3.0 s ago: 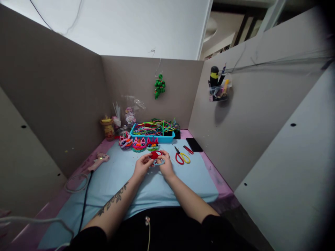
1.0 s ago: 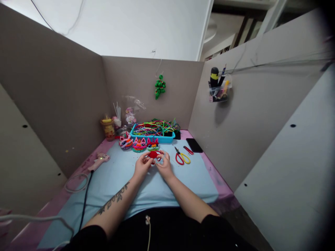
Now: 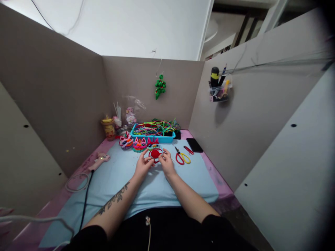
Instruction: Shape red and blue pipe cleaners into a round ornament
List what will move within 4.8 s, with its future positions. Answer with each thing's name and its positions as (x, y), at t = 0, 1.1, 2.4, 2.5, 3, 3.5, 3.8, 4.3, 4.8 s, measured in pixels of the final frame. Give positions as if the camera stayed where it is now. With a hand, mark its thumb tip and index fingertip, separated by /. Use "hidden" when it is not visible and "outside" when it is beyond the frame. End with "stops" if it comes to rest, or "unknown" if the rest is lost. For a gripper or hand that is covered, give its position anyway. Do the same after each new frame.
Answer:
left hand: (155, 159)/(148, 150) (153, 158)/(147, 152) (152, 157)/(147, 153) (152, 158)/(148, 152) (154, 159)/(151, 156) (155, 162)/(153, 159) (155, 162)/(153, 158) (156, 162)/(153, 158) (157, 164)/(156, 160)

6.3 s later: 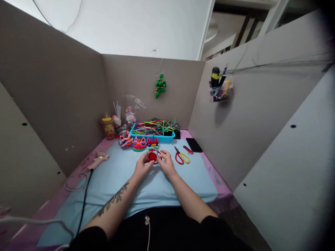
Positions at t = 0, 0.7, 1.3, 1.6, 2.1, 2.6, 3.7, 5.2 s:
left hand: (154, 161)/(152, 152) (152, 160)/(148, 153) (152, 160)/(148, 152) (152, 161)/(149, 152) (152, 158)/(146, 151) (149, 156)/(143, 152) (151, 157)/(146, 152) (155, 161)/(150, 154)
right hand: (158, 159)/(158, 160) (164, 156)/(164, 158) (159, 159)/(157, 157) (162, 160)/(158, 159) (160, 158)/(160, 156) (154, 163)/(152, 163) (155, 161)/(155, 164) (160, 158)/(158, 158)

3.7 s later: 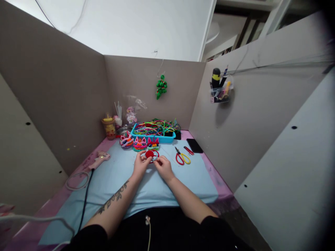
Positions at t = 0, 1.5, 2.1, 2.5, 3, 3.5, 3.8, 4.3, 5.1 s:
red and light blue pipe cleaner ornament: (150, 155) (153, 158) (153, 156) (152, 156) (154, 158) (156, 158) (152, 154) stops
left hand: (152, 157)/(146, 152) (156, 162)/(151, 154) (155, 159)/(149, 153) (154, 160)/(149, 153) (156, 160)/(151, 153) (158, 162)/(153, 153) (153, 157)/(148, 152) stops
right hand: (155, 162)/(155, 165) (161, 159)/(158, 159) (160, 159)/(157, 157) (158, 158)/(155, 156) (158, 158)/(157, 159) (157, 160)/(158, 161) (161, 158)/(159, 156) (159, 159)/(159, 160) (159, 160)/(158, 155)

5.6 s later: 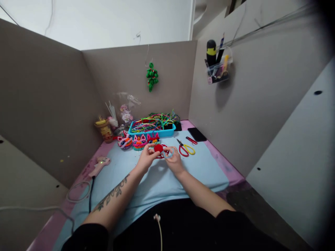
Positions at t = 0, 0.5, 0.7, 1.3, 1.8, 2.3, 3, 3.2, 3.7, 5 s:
red and light blue pipe cleaner ornament: (159, 150) (156, 144) (153, 143) (154, 146) (154, 148) (153, 149) (154, 151) (155, 153) (154, 152) (157, 147)
left hand: (160, 152)/(155, 146) (157, 148)/(153, 141) (153, 147)/(150, 140) (154, 149)/(150, 141) (155, 150)/(150, 142) (153, 149)/(149, 143) (154, 152)/(151, 144) (156, 153)/(153, 145) (155, 152)/(152, 144) (151, 147)/(147, 142)
right hand: (164, 153)/(163, 151) (160, 145)/(162, 147) (157, 143)/(158, 146) (158, 147)/(159, 150) (158, 147)/(158, 150) (158, 147)/(159, 146) (157, 149)/(157, 147) (158, 149)/(158, 146) (157, 148)/(159, 150) (161, 144)/(160, 147)

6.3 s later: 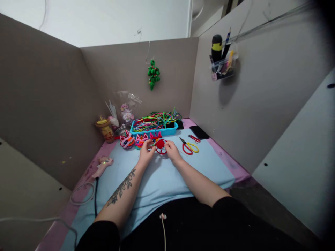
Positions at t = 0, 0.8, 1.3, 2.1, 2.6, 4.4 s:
red and light blue pipe cleaner ornament: (161, 146) (158, 148) (159, 149) (158, 150) (157, 150) (157, 153)
left hand: (157, 147)/(152, 141) (161, 150)/(155, 142) (161, 150)/(157, 141) (162, 151)/(158, 142) (162, 153)/(159, 143) unknown

